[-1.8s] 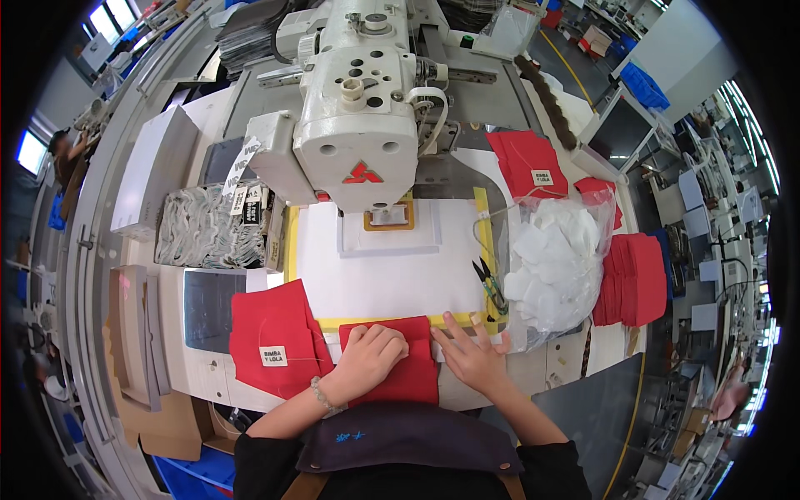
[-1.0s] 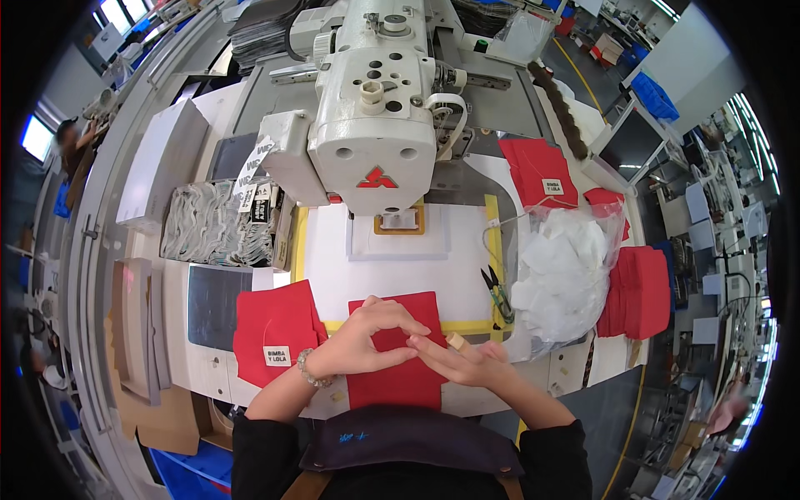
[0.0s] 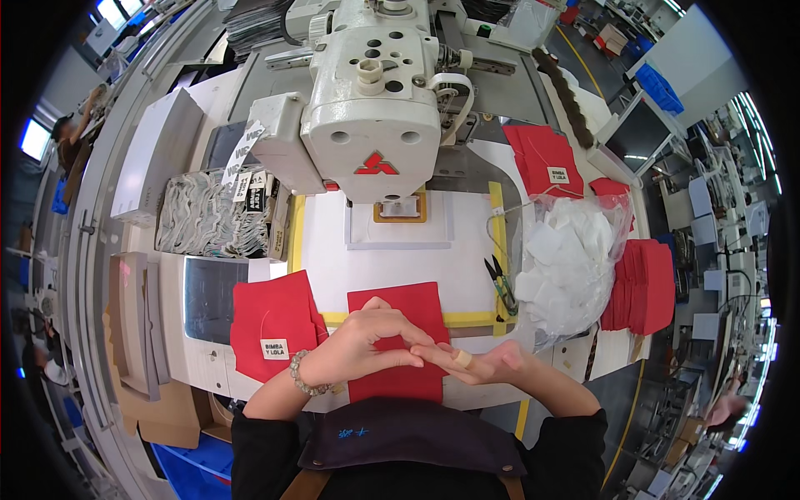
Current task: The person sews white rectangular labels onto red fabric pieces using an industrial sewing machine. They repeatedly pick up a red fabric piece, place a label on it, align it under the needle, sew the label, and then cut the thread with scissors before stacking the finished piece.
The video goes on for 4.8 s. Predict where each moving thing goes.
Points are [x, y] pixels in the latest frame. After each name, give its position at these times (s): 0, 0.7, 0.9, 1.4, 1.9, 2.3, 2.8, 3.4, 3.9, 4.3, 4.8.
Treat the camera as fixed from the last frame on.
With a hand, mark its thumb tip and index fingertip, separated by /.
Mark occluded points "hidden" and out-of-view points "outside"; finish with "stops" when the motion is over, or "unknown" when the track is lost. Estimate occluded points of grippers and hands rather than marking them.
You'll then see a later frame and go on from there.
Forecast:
red fabric piece: [395, 343] [395, 343] [398, 342] [398, 348] [404, 344] [412, 293] [461, 252] [426, 223] [399, 216] stops
left hand: [419, 368]/[426, 348] [409, 342]/[413, 323] [389, 313]/[394, 291] [384, 313]/[384, 301] [394, 297]/[395, 294] [417, 269]/[411, 236] [419, 285]/[436, 267] [377, 250]/[387, 234] [373, 250]/[362, 228] [372, 259]/[359, 233] [356, 253]/[353, 232]
right hand: [441, 352]/[417, 342] [455, 339]/[435, 323] [458, 319]/[442, 307] [479, 333]/[434, 344] [467, 318]/[438, 308] [446, 304]/[438, 274] [474, 288]/[492, 237] [455, 260]/[454, 218] [430, 256]/[427, 236] [428, 262]/[427, 242] [424, 262]/[423, 240]

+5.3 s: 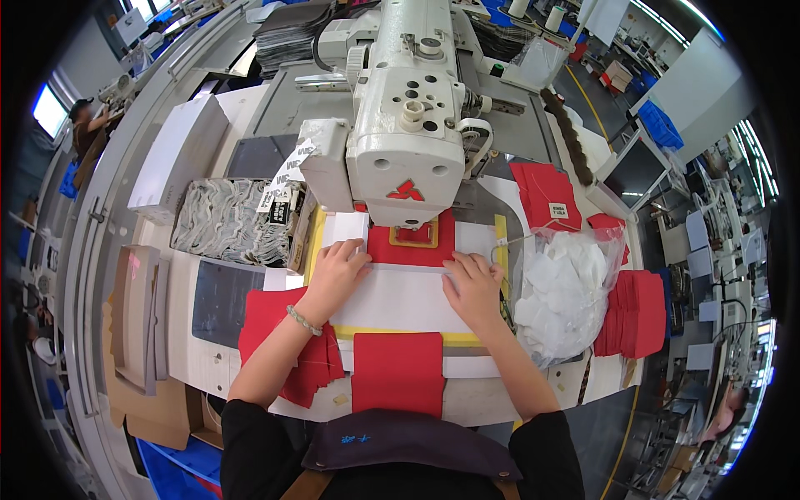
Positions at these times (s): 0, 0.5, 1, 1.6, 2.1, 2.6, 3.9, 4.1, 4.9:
white rectangular brand label: hidden hidden hidden [283, 205] [267, 200] [394, 278] [419, 236] [413, 261] [410, 258]
left hand: [368, 271]/[366, 260] [363, 271]/[367, 260] [360, 279]/[373, 262] [309, 231]/[309, 217] [270, 213]/[264, 214] [393, 275]/[394, 271] [392, 273]/[401, 246] [396, 270]/[411, 255] [401, 267]/[396, 258]
right hand: [446, 280]/[447, 264] [447, 278]/[450, 264] [445, 278]/[448, 263] [450, 280]/[450, 262] [451, 281]/[452, 263] [405, 276]/[403, 262] [425, 236]/[426, 230] [423, 255]/[423, 246] [418, 254]/[414, 251]

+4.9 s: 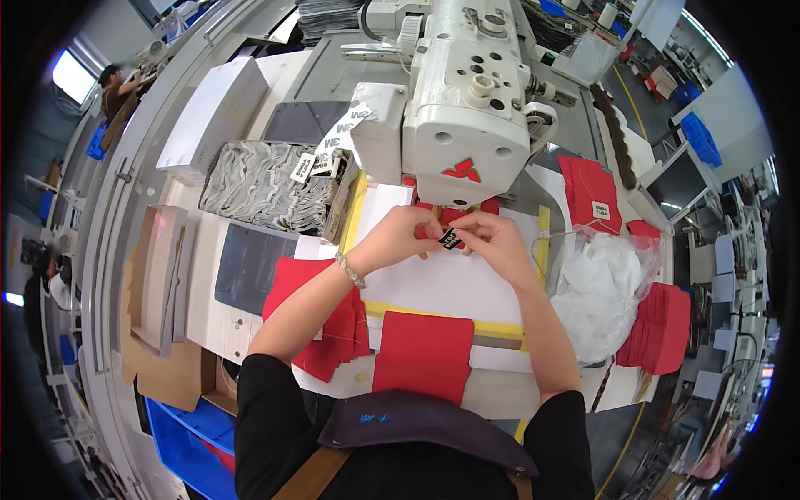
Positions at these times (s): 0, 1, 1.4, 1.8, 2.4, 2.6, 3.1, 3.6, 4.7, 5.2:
red fabric piece: [456, 215] [456, 215] [466, 223] [459, 230] [424, 228] [417, 225] [411, 237] [403, 240] [429, 231] [447, 223]
white rectangular brand label: [450, 239] [451, 222] [450, 214] [455, 216] [458, 212] [460, 211] [460, 209] [460, 206] [458, 215] [455, 216]
left hand: [440, 247]/[435, 238] [428, 236]/[439, 230] [436, 244]/[443, 228] [437, 247]/[441, 219] [462, 265]/[462, 224] [468, 266]/[469, 228] [460, 264]/[459, 228] [428, 206]/[426, 195] [432, 229]/[429, 200] [430, 231]/[429, 201]
right hand: [459, 236]/[456, 232] [464, 230]/[459, 222] [458, 224]/[456, 218] [461, 228]/[461, 218] [477, 243]/[473, 225] [479, 243]/[474, 220] [472, 241]/[464, 216] [467, 234]/[454, 213] [462, 246]/[457, 218] [462, 247]/[459, 222]

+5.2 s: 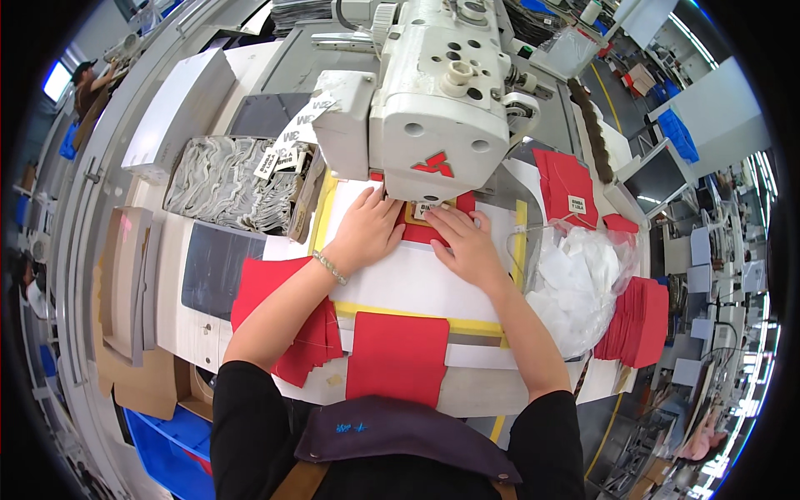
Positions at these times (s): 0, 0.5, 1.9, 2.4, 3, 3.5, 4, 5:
red fabric piece: [420, 222] [423, 226] [415, 211] [406, 215] [406, 219] [403, 218] [402, 218] [401, 205]
white rectangular brand label: [426, 211] [424, 213] [417, 206] [411, 213] [407, 210] [407, 211] [406, 211] [399, 200]
left hand: [401, 227]/[400, 196] [398, 228]/[398, 198] [391, 230]/[402, 203] [381, 233]/[405, 214] [380, 221]/[394, 213] [370, 223]/[400, 214] [368, 223]/[401, 214] [361, 212]/[376, 193]
right hand: [434, 244]/[431, 217] [433, 246]/[430, 219] [429, 243]/[429, 220] [411, 252]/[411, 230] [412, 257]/[410, 244] [409, 261]/[413, 259] [409, 263]/[411, 260] [436, 237]/[437, 225]

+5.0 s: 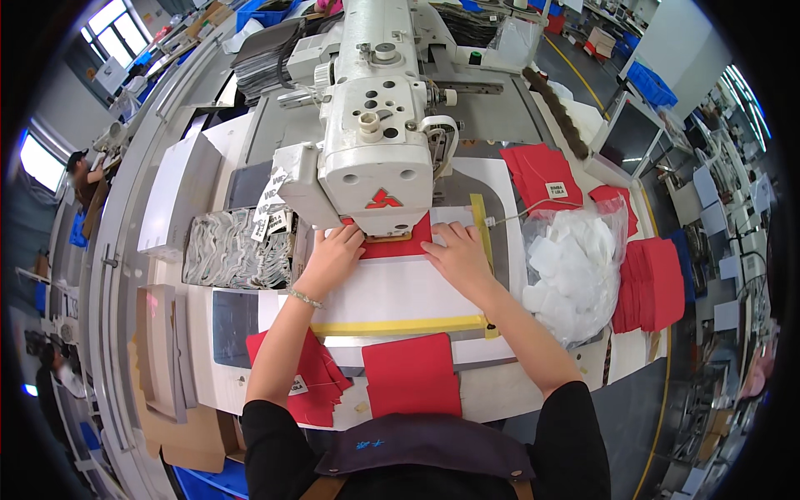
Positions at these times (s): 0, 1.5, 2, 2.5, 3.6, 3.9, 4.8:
red fabric piece: [390, 237] [413, 249] [407, 278] [406, 279] [339, 306] [309, 369] [295, 372]
white rectangular brand label: [389, 234] [412, 253] [410, 289] [408, 289] [337, 317] [310, 382] [302, 377]
green-handled thread snips: hidden hidden [485, 299] [460, 303] [383, 271] [413, 278] [444, 274]
left hand: [357, 253]/[366, 233] [388, 278]/[393, 269] [385, 321]/[396, 308] [382, 322]/[388, 309] [313, 341]/[319, 332] [284, 408]/[289, 396] [278, 360]/[275, 347]
right hand: [429, 259]/[426, 248] [458, 275]/[454, 272] [489, 307]/[501, 294] [491, 301]/[493, 294] [408, 271]/[403, 257] [433, 273]/[432, 251] [462, 266]/[463, 244]

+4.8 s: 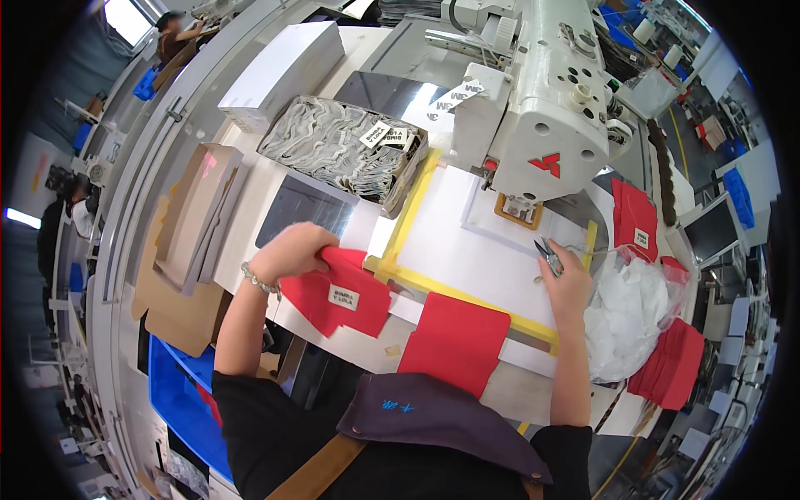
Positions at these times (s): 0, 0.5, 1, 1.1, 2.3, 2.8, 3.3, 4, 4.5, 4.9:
red fabric piece: [338, 289] [337, 248] [329, 247] stops
white rectangular brand label: [342, 297] [336, 269] stops
green-handled thread snips: [550, 257] [571, 268] [589, 287] stops
stack of labeled red fabric pieces: [332, 301] [330, 261] stops
thin white backing patch: hidden hidden hidden [584, 320] [521, 262] [513, 237] [504, 231] hidden hidden [507, 211]
left hand: [324, 270]/[327, 255] [330, 225]/[339, 195] [452, 262]/[466, 242] [461, 267]/[475, 250] [508, 261]/[515, 253] [495, 268]/[510, 241] [487, 257]/[498, 219] [521, 262]/[520, 219] [519, 257]/[524, 217] [463, 351]/[479, 300]
right hand: [540, 260]/[551, 241] [552, 277]/[563, 260] [581, 300]/[587, 289] [594, 306]/[598, 296] [528, 264]/[534, 262] [518, 250]/[520, 243] [504, 258]/[515, 235] [509, 256]/[515, 232] [508, 259]/[518, 235] [511, 348]/[515, 335]

